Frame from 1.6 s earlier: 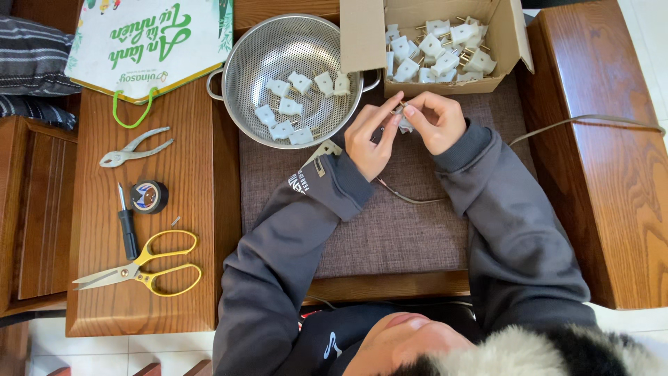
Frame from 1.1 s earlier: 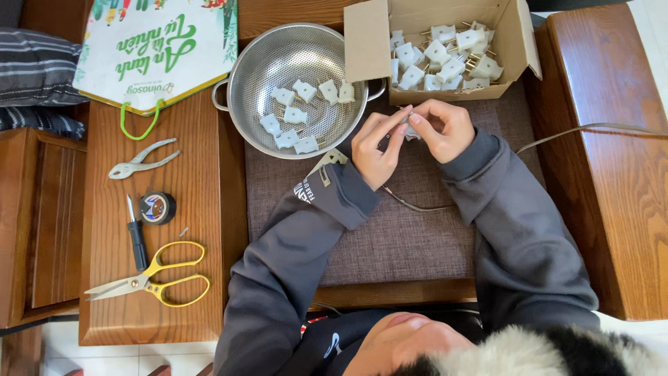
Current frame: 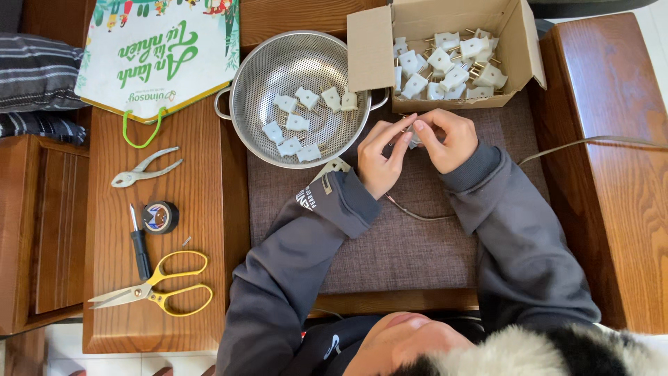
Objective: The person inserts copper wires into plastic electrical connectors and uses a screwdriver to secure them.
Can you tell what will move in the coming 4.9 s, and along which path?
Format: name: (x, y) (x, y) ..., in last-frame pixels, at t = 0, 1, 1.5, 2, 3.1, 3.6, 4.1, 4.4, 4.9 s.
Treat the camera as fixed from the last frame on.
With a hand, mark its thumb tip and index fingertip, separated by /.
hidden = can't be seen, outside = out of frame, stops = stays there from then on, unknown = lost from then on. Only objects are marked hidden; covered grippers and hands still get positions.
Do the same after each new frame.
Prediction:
right hand: (419, 119)/(414, 124) (417, 120)/(412, 126) (417, 117)/(414, 124) (420, 119)/(413, 121) (417, 122)/(412, 125) (426, 118)/(417, 122) (428, 125)/(421, 120) (427, 139)/(420, 125) (416, 143)/(422, 126)

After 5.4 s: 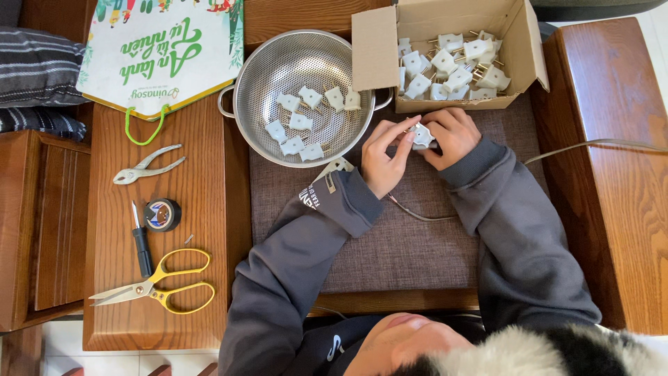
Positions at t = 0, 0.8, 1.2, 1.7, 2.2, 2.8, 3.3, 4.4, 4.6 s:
white plastic plug half: hidden (440, 135) (435, 124) (423, 129) stops
left hand: (411, 132)/(418, 114) (404, 128)/(409, 110) (405, 129)/(410, 110) (402, 126)/(406, 109) stops
right hand: (418, 145)/(426, 131) (429, 137)/(429, 123) (428, 127)/(428, 109) (414, 131)/(412, 115) stops

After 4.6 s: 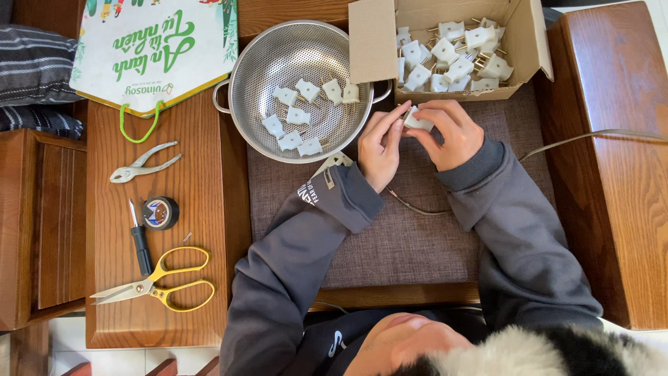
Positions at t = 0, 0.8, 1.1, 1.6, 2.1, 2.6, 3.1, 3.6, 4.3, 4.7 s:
left hand: (398, 119)/(407, 100) (396, 119)/(404, 99) (396, 120)/(405, 100) (396, 119)/(406, 101) (396, 119)/(408, 101) (402, 121)/(404, 99) (407, 126)/(410, 106) (416, 126)/(411, 109) (412, 125)/(409, 105) (408, 124)/(409, 111)

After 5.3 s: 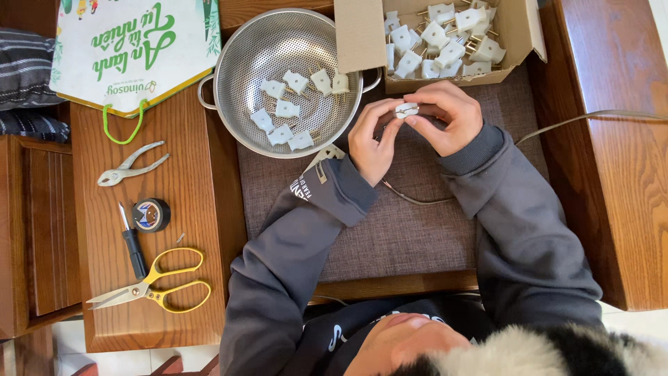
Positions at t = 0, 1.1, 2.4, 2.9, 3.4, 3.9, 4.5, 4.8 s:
white plastic plug half: (406, 108) (403, 114) (404, 108) (404, 110) (404, 114) (417, 117) (424, 117) (424, 118)
left hand: (399, 114)/(398, 101) (411, 119)/(408, 103) (403, 118)/(405, 104) (399, 117)/(402, 106) (400, 121)/(402, 106) (406, 124)/(410, 114) (421, 134)/(413, 103) (419, 133)/(412, 110)
right hand: (407, 114)/(407, 96) (413, 105)/(415, 106) (410, 111)/(410, 108) (434, 106)/(423, 93) (411, 118)/(409, 103) (426, 109)/(419, 102) (432, 117)/(426, 97) (431, 119)/(427, 106)

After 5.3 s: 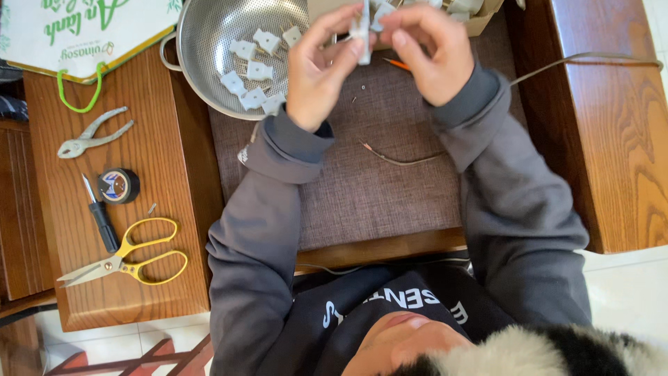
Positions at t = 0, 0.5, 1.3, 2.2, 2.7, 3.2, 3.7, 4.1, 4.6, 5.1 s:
white plastic plug half: (361, 40) (362, 47) (367, 56) (361, 85) (357, 101) stops
white plastic plug half: (365, 40) (370, 46) (371, 53) (392, 89) (391, 82) stops
orange screwdriver: (401, 65) (401, 65) (401, 65) (401, 65) (401, 65) (401, 65) (406, 69) (410, 71) (403, 48) outside
brass plug pin: hidden hidden hidden hidden hidden hidden (344, 32) (330, 20) (313, 12) (314, 16)
left hand: (364, 42)/(360, 7) (365, 54)/(366, 32) (369, 56)/(370, 38) (375, 100)/(375, 101) (373, 78)/(373, 81) (356, 51)/(362, 50) (347, 38)/(352, 29) (332, 27)/(338, 20) (319, 25)/(317, 7) (324, 27)/(325, 13)
right hand: (393, 34)/(384, 23) (361, 64)/(355, 26) (372, 68)/(367, 30) (393, 83)/(386, 79) (404, 65)/(400, 59) (414, 73)/(409, 70) (376, 92)/(378, 83) (436, 62)/(436, 66) (412, 47)/(420, 42) outside

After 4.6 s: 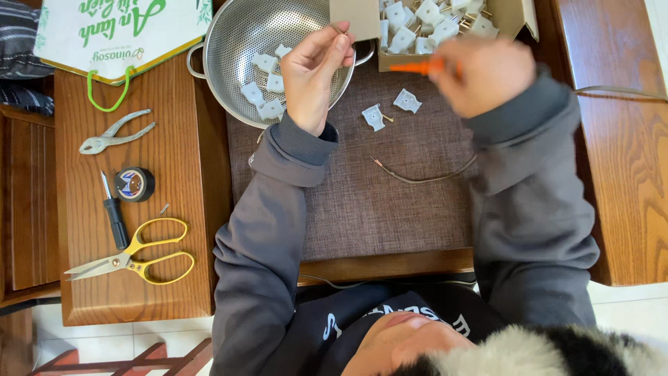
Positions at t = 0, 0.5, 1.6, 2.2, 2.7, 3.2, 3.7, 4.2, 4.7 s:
orange screwdriver: (428, 68) (429, 32) (424, 38) (434, 34) (425, 42) (420, 38) (426, 35) (425, 32) (440, 20)
brass plug pin: (340, 30) (341, 34) (352, 40) (357, 43) (353, 39) (346, 35) (350, 37) (349, 35) (342, 31)
left hand: (345, 42)/(345, 26) (349, 45)/(351, 32) (358, 47)/(362, 40) (361, 53)/(362, 41) (355, 48)/(359, 39) (349, 43)/(353, 35) (353, 46)/(357, 38) (354, 46)/(357, 36) (348, 42)/(354, 34)
right hand: (432, 68)/(439, 65) (441, 21)/(433, 23) (420, 33)/(423, 27) (452, 9)/(446, 23) (449, 14)/(431, 20) (429, 32)/(436, 11) (443, 27)/(442, 15) (438, 30)/(446, 14) (461, 4)/(450, 7)

